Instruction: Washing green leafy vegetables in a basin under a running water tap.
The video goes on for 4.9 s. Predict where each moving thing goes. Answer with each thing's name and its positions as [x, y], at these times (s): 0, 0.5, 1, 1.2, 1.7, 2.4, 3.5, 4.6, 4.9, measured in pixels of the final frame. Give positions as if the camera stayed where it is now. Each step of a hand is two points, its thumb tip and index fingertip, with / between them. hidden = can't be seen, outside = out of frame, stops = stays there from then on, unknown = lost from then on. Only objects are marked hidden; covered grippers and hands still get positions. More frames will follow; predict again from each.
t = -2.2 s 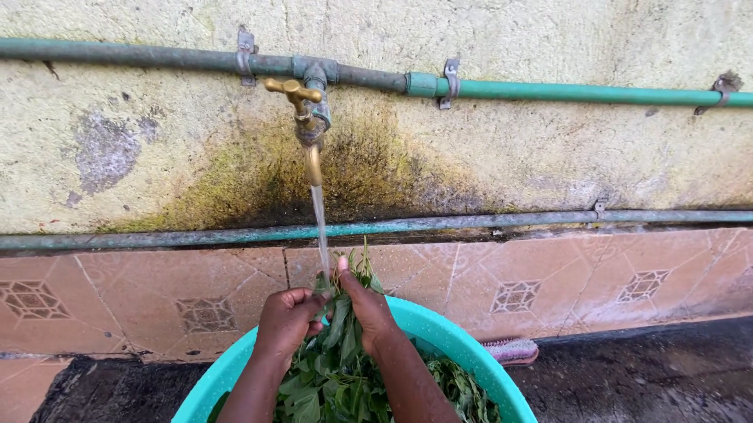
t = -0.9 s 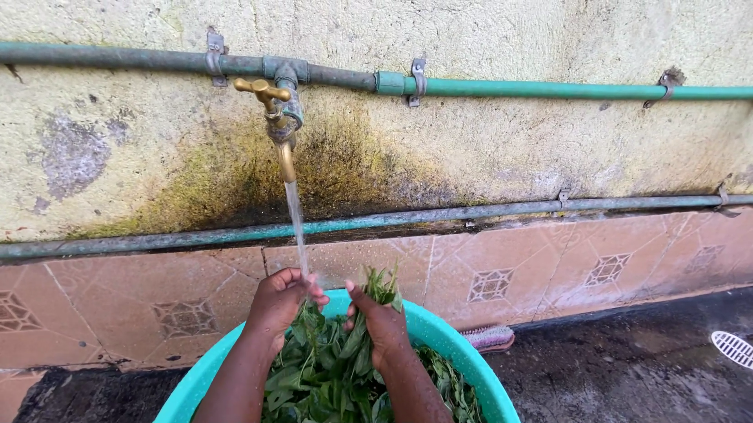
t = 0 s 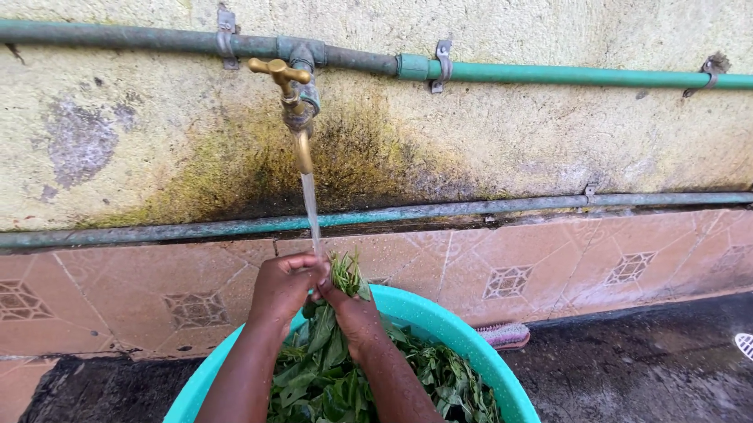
bunch of green leafy stems: [338, 303] [365, 311] [360, 321] [352, 320] [354, 356] [360, 405] [368, 385] [370, 393] [362, 394]
left hand: [325, 267]/[330, 266] [301, 330]/[300, 331] [328, 285]/[320, 265] [328, 306]/[325, 301] [310, 319]/[310, 317] [320, 370]/[321, 359] [330, 374]/[327, 375] [320, 384]/[322, 379] [321, 375]/[328, 373]
right hand: [321, 281]/[317, 290] [340, 288]/[340, 287] [341, 302]/[342, 299] [340, 294]/[339, 296] [350, 331]/[344, 332] [354, 376]/[343, 367] [364, 348]/[354, 354] [361, 355]/[356, 354] [353, 357]/[340, 360]

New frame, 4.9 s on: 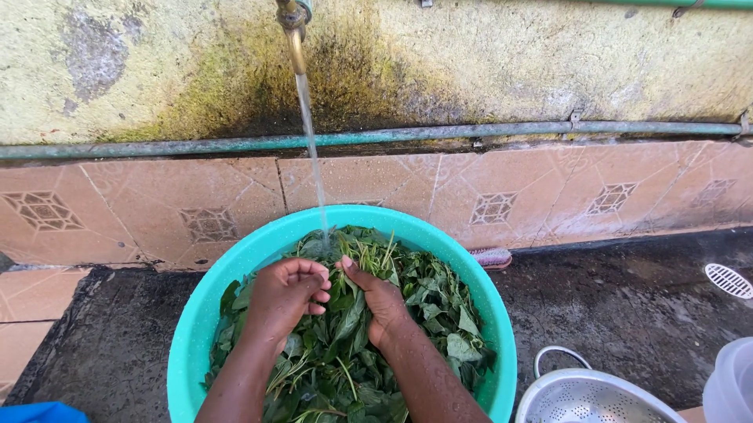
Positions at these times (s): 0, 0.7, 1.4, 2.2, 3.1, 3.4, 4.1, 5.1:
left hand: [320, 275]/[326, 275] [330, 273]/[332, 278] [328, 281]/[330, 281] [316, 273]/[325, 275] [325, 287]/[327, 285] [310, 273]/[317, 269] [331, 271]/[334, 271] [321, 261]/[326, 257]
right hand: [348, 262]/[337, 266] [340, 266]/[333, 268] [334, 269]/[339, 262] [335, 275]/[332, 265] [344, 263]/[341, 269] stops

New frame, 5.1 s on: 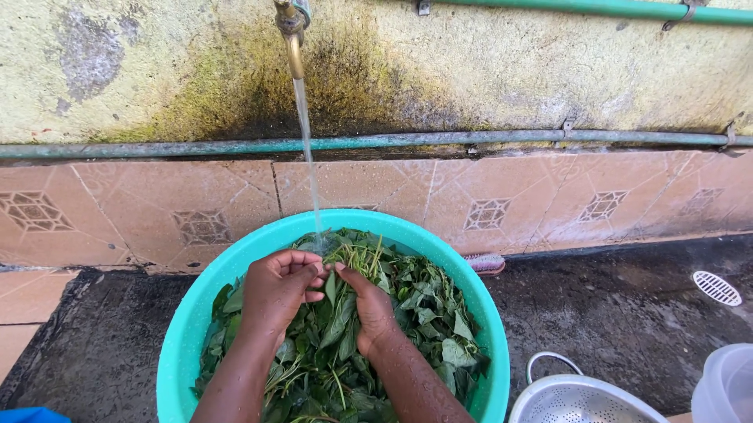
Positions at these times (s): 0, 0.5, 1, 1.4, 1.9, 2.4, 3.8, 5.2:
bunch of green leafy stems: [348, 298] [344, 297] [347, 293] [344, 292] [139, 340] outside [332, 240] [333, 208]
left hand: [316, 266]/[321, 261] [320, 268]/[323, 264] [321, 276]/[314, 277] [311, 260]/[316, 260] [102, 368]/[110, 371] outside [329, 201]/[327, 205] [331, 181]/[324, 190]
right hand: [342, 266]/[329, 271] [338, 272]/[330, 276] [332, 279]/[328, 275] [330, 270]/[325, 271] [106, 318]/[93, 309] outside [324, 216]/[316, 215] [332, 186]/[322, 196]

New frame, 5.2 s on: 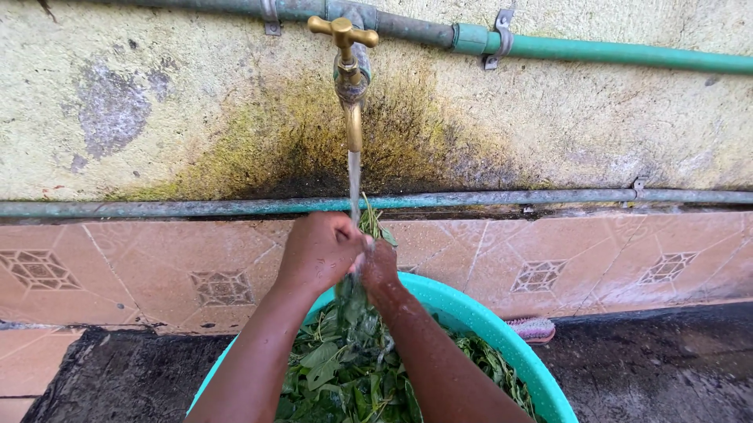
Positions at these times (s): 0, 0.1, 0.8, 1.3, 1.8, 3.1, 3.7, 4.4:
bunch of green leafy stems: [362, 264] [368, 266] [433, 303] [413, 302] [414, 306] [401, 313] [392, 307] [387, 306]
left hand: [366, 241]/[358, 250] [367, 241]/[365, 248] [359, 284]/[356, 288] [350, 278]/[350, 276] [349, 305]/[350, 298] [335, 259]/[340, 267] [322, 268]/[319, 269] [353, 282]/[354, 281]
right hand: [359, 236]/[348, 246] [359, 237]/[350, 246] [419, 261]/[414, 281] [395, 274]/[399, 281] [400, 279]/[394, 283] [379, 286]/[377, 283] [376, 276]/[375, 278] [372, 277]/[370, 283]

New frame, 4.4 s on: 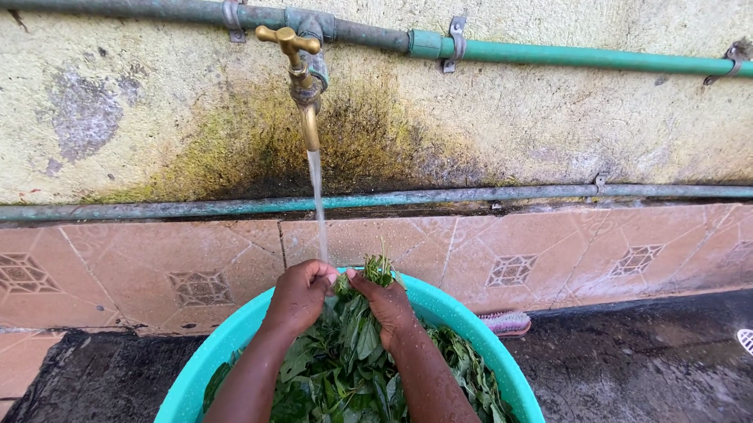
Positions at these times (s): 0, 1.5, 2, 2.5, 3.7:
bunch of green leafy stems: [367, 301] [366, 299] [354, 301] [165, 391] [310, 283]
left hand: [334, 278]/[336, 278] [338, 280]/[334, 281] [304, 287]/[300, 293] [121, 418]/outside [309, 335]/[297, 304]
right hand: [351, 272]/[351, 279] [345, 279]/[347, 284] [337, 279]/[336, 279] [103, 395]/[129, 388] [247, 283]/[289, 290]

